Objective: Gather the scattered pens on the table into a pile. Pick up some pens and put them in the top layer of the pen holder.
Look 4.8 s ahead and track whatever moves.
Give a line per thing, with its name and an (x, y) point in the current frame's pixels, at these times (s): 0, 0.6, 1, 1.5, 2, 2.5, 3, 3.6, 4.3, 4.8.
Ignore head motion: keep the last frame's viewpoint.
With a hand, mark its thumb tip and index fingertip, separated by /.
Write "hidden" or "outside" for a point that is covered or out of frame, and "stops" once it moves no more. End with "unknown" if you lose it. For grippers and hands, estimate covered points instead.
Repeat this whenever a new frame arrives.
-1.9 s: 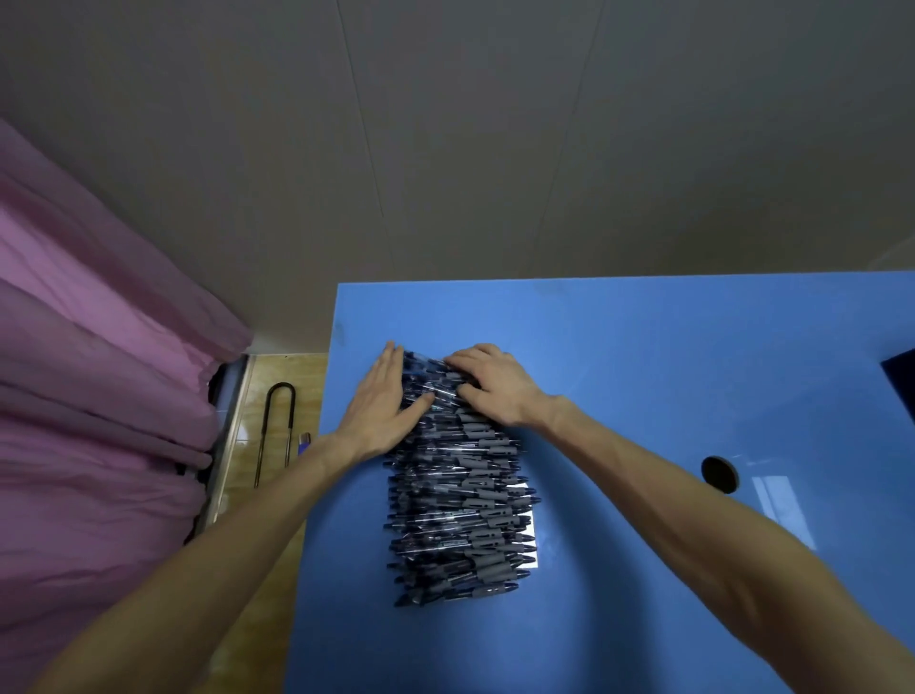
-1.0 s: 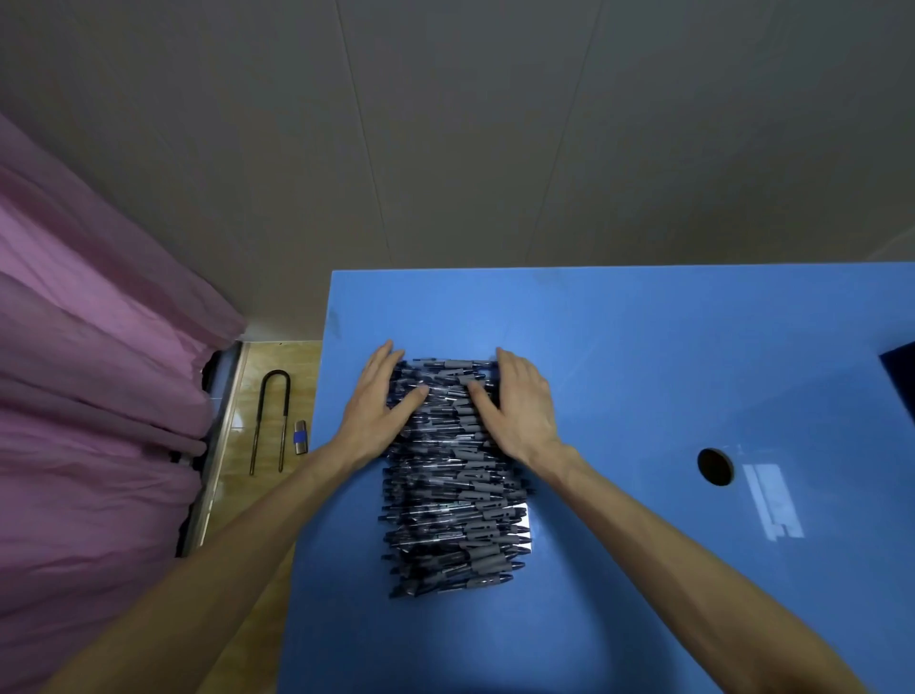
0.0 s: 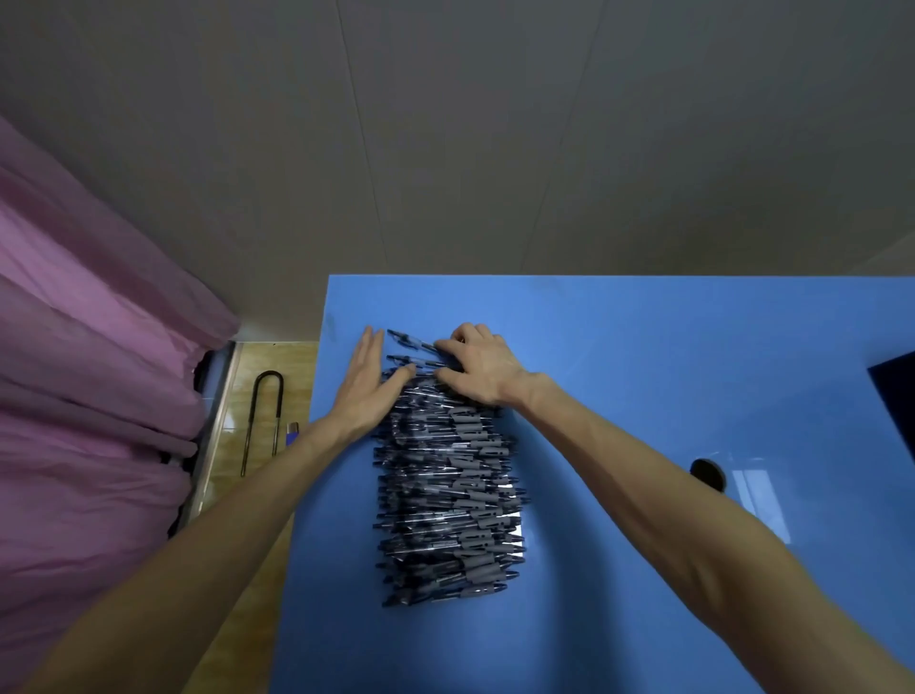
bunch of black pens: hidden hidden hidden hidden hidden hidden hidden (486, 359) (507, 351) (536, 351)
bunch of black pens: hidden hidden hidden hidden (440, 363) (467, 357) (483, 354) (514, 347) (533, 339) (592, 357)
left hand: (412, 365)/(380, 327) (423, 393)/(409, 356) (400, 385)/(378, 355) (409, 385)/(384, 360) (417, 393)/(409, 379) (413, 375)/(399, 392) (434, 353)/(426, 350) (477, 329)/(458, 320) (519, 335)/(496, 312) (541, 355)/(533, 328)
right hand: (439, 369)/(442, 350) (443, 395)/(448, 372) (438, 372)/(438, 373) (443, 383)/(439, 364) (453, 374)/(455, 355) (471, 370)/(483, 355) (472, 367)/(504, 360) (518, 360)/(536, 366) (517, 337)/(548, 325) (583, 347)/(601, 351)

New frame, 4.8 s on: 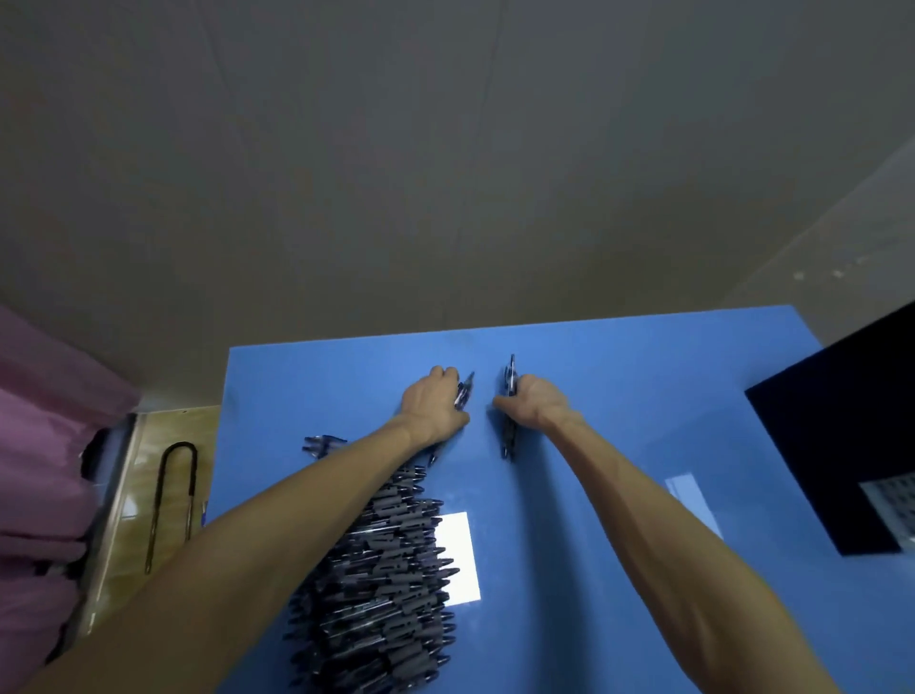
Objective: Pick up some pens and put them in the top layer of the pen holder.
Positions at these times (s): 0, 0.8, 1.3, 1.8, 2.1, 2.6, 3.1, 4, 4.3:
bunch of black pens: (455, 408) (734, 345) outside outside outside outside outside outside outside
bunch of black pens: (509, 408) (812, 424) outside outside outside outside outside outside outside
left hand: (459, 412)/(450, 384) (756, 336)/(745, 350) outside outside outside outside outside outside outside
right hand: (499, 400)/(517, 401) (804, 388)/(804, 425) outside outside outside outside outside outside outside

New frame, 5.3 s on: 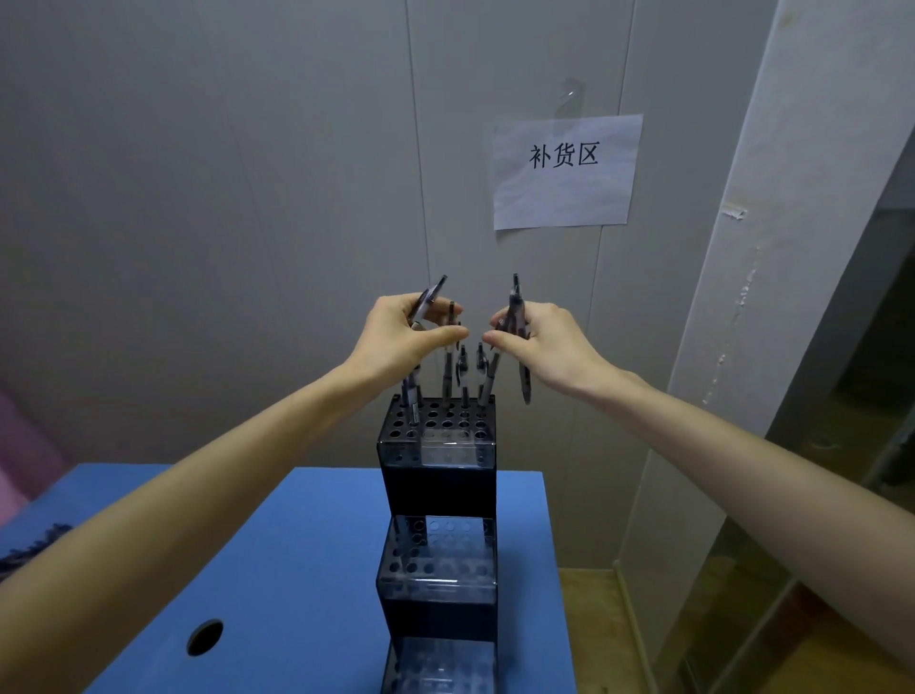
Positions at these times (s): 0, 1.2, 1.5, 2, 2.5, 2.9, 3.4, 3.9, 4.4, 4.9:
bunch of black pens: (426, 315) (446, 346) (427, 338) (448, 356) (460, 495) (457, 507) (462, 535) (464, 538) hidden hidden
bunch of black pens: (516, 336) (495, 371) (518, 368) (510, 385) (491, 490) (489, 509) (483, 518) (483, 538) hidden hidden
left hand: (465, 332)/(456, 313) (468, 369)/(456, 359) (450, 332)/(438, 330) (462, 339)/(470, 353) (474, 488)/(471, 457) (472, 508)/(463, 493) (472, 541)/(476, 528) (473, 546)/(472, 525) (380, 587)/(358, 546) (39, 682)/(16, 641)
right hand: (483, 331)/(494, 327) (476, 379)/(470, 354) (482, 363)/(500, 328) (510, 350)/(503, 377) (478, 472)/(485, 466) (478, 493)/(483, 493) (474, 502)/(465, 472) (482, 544)/(468, 497) (429, 549)/(423, 490) outside/(129, 598)

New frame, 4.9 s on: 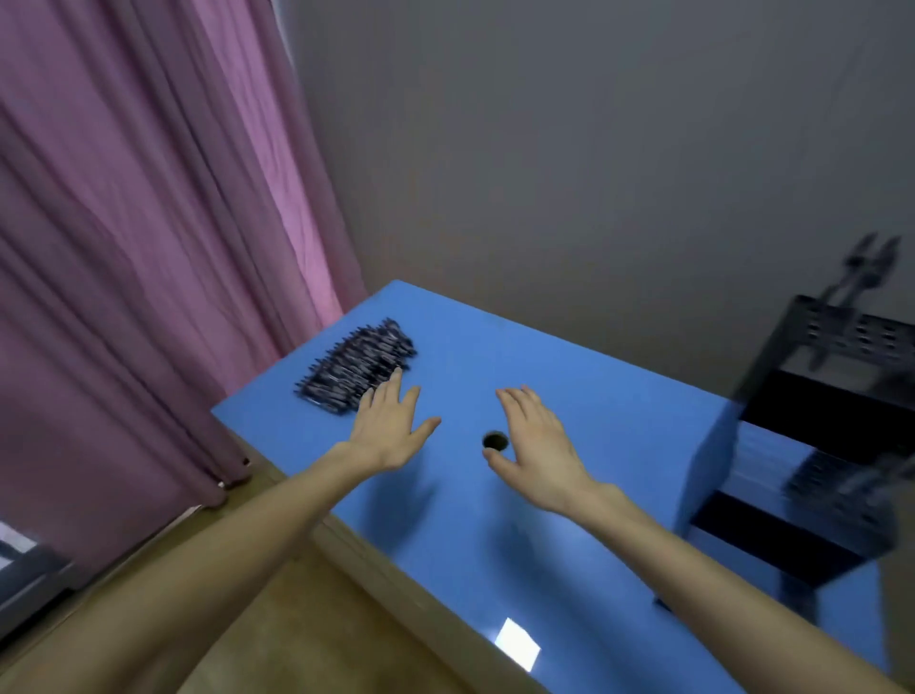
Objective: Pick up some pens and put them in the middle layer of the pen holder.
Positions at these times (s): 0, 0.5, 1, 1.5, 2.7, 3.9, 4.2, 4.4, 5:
bunch of black pens: hidden hidden hidden hidden hidden hidden (394, 334) (395, 333) (413, 340)
bunch of black pens: hidden hidden hidden (390, 327) (406, 332) (406, 327) (414, 337) (419, 339) (433, 340)
left hand: (436, 417)/(414, 384) (300, 349)/(291, 327) (328, 321)/(336, 301) (361, 321)/(372, 317) (379, 327)/(386, 326) (386, 328)/(385, 326) (388, 326)/(393, 322) (391, 326)/(393, 318) (405, 332)/(412, 332)
right hand: (486, 446)/(502, 388) (399, 360)/(422, 334) (378, 314)/(402, 303) (390, 334)/(403, 332) (401, 338)/(414, 339) (397, 332)/(416, 334) (406, 335)/(424, 338) (411, 336)/(426, 341) (429, 335)/(441, 339)

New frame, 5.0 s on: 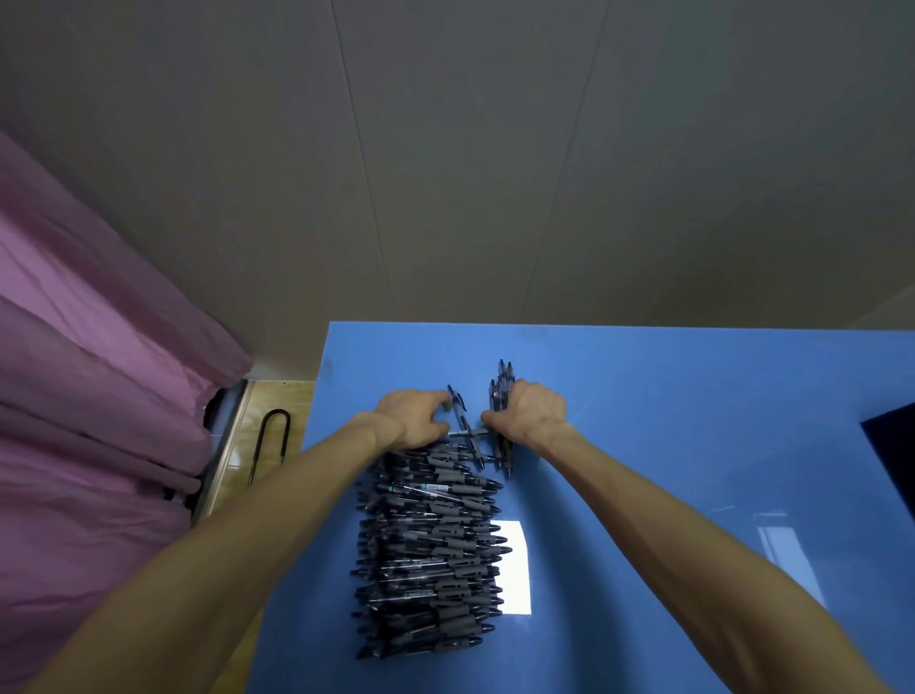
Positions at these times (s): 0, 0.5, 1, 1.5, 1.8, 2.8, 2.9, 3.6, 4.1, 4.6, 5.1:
bunch of black pens: (463, 426) (474, 434) (490, 434) (510, 435) (507, 426) (549, 447) (549, 446) (570, 445) (716, 492) outside outside
bunch of black pens: (502, 416) (506, 405) (538, 419) (550, 437) (554, 450) (589, 465) (588, 464) (655, 492) outside outside outside
left hand: (447, 423)/(445, 411) (447, 430)/(466, 437) (467, 441)/(484, 436) (502, 452)/(490, 453) (507, 439)/(491, 447) (559, 455)/(531, 455) (576, 455)/(536, 443) (570, 457)/(555, 440) (727, 498)/(699, 492) outside outside
right hand: (489, 411)/(515, 410) (492, 405)/(522, 386) (518, 410)/(549, 410) (531, 433)/(564, 418) (540, 445)/(569, 446) (585, 454)/(614, 469) (579, 455)/(610, 466) (646, 478)/(664, 500) outside outside outside

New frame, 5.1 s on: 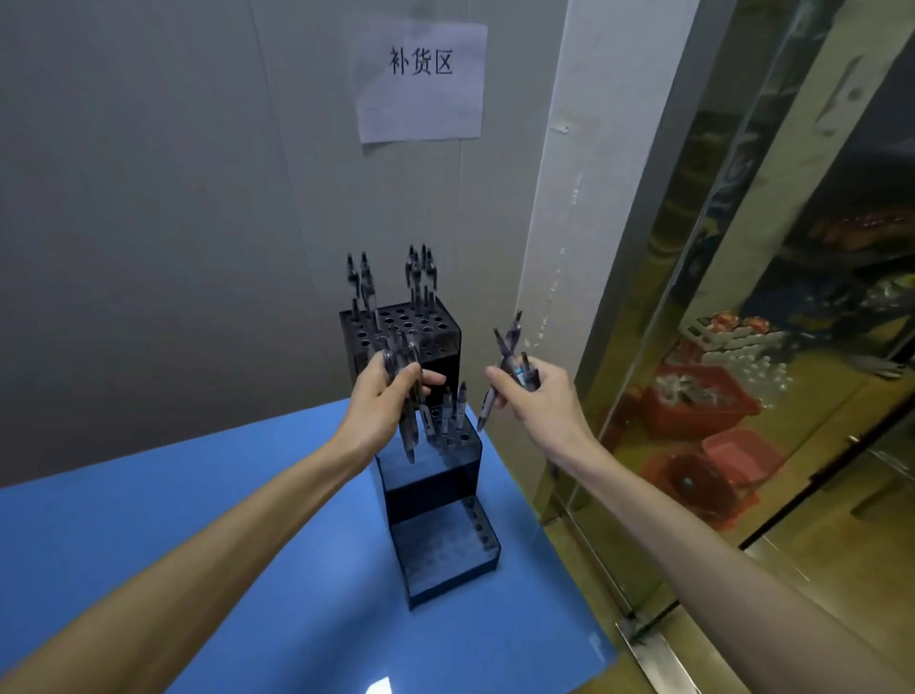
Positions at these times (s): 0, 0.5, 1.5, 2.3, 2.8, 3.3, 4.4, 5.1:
bunch of black pens: (405, 389) (401, 390) (419, 422) (406, 423) (407, 458) (429, 501) (436, 538) (430, 525)
bunch of black pens: (515, 372) (501, 362) (475, 392) (495, 411) (508, 461) (515, 482) (500, 517) (521, 499)
left hand: (412, 361)/(417, 362) (406, 369)/(416, 371) (436, 420)/(429, 433) (435, 414)/(419, 414) (411, 442)/(424, 456) (446, 477)/(445, 478) (455, 526)/(449, 519) (434, 510)/(435, 510)
right hand: (490, 368)/(502, 397) (482, 369)/(490, 371) (460, 402)/(488, 409) (479, 418)/(502, 432) (487, 432)/(493, 464) (488, 471)/(503, 475) (475, 517)/(490, 512) (506, 477)/(519, 499)

